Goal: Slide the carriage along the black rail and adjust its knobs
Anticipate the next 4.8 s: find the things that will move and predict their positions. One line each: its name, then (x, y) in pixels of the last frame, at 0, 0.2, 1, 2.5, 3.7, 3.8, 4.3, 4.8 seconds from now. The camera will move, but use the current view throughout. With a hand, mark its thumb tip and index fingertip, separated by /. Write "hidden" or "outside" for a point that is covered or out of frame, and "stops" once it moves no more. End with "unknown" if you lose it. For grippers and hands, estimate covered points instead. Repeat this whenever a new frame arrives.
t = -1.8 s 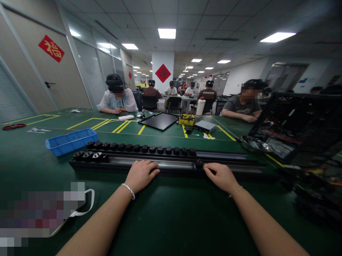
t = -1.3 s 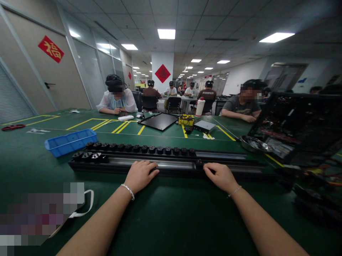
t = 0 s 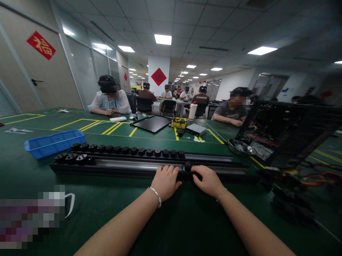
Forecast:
right hand: (195, 176)/(190, 173) (195, 175)/(191, 174) (194, 174)/(192, 175) (196, 173)/(194, 175) (197, 173)/(195, 176) stops

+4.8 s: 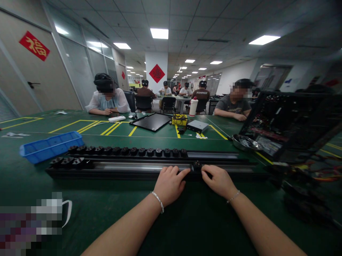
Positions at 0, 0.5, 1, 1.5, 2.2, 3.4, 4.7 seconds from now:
small black round rail carriage: (197, 166) (198, 166) (198, 166) (199, 166) (200, 165) (202, 166) (205, 166)
right hand: (203, 172)/(201, 175) (204, 172)/(202, 175) (204, 172)/(203, 174) (205, 172)/(203, 174) (207, 173)/(203, 173) (211, 174)/(206, 172) (212, 171)/(211, 175)

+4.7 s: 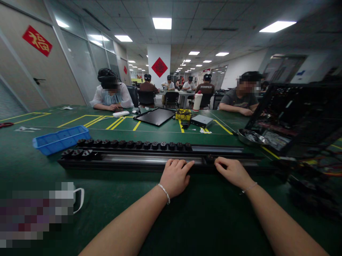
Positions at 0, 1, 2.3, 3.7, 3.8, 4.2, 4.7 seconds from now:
right hand: (216, 164)/(216, 168) (218, 164)/(218, 168) (221, 164)/(219, 167) (223, 167)/(220, 168) (224, 167)/(220, 168) (222, 163)/(223, 166) (221, 164)/(222, 165)

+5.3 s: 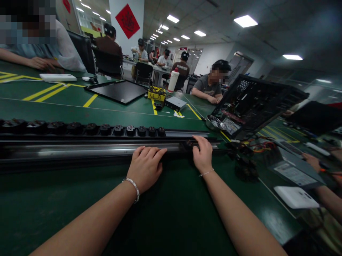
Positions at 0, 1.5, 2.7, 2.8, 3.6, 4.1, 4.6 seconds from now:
right hand: (195, 146)/(193, 137) (187, 144)/(188, 138) (189, 144)/(192, 138) stops

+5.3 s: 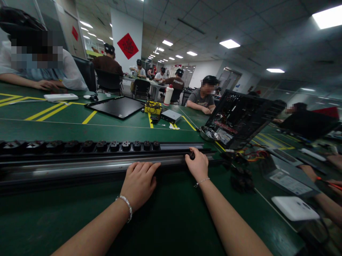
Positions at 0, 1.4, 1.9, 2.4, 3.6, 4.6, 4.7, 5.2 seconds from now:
right hand: (188, 155)/(189, 149) (190, 155)/(190, 150) (190, 155)/(192, 150) (190, 155)/(192, 150) (192, 155)/(193, 150) (193, 155)/(196, 148) stops

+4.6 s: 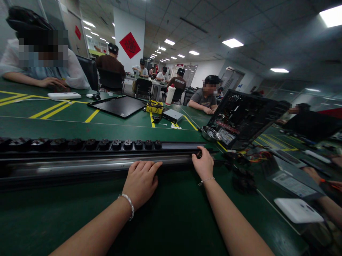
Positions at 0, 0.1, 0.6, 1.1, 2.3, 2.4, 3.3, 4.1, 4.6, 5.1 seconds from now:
small black round rail carriage: (198, 154) (198, 154) (199, 154) (199, 154) (201, 155) (201, 155) (202, 153) (203, 153) stops

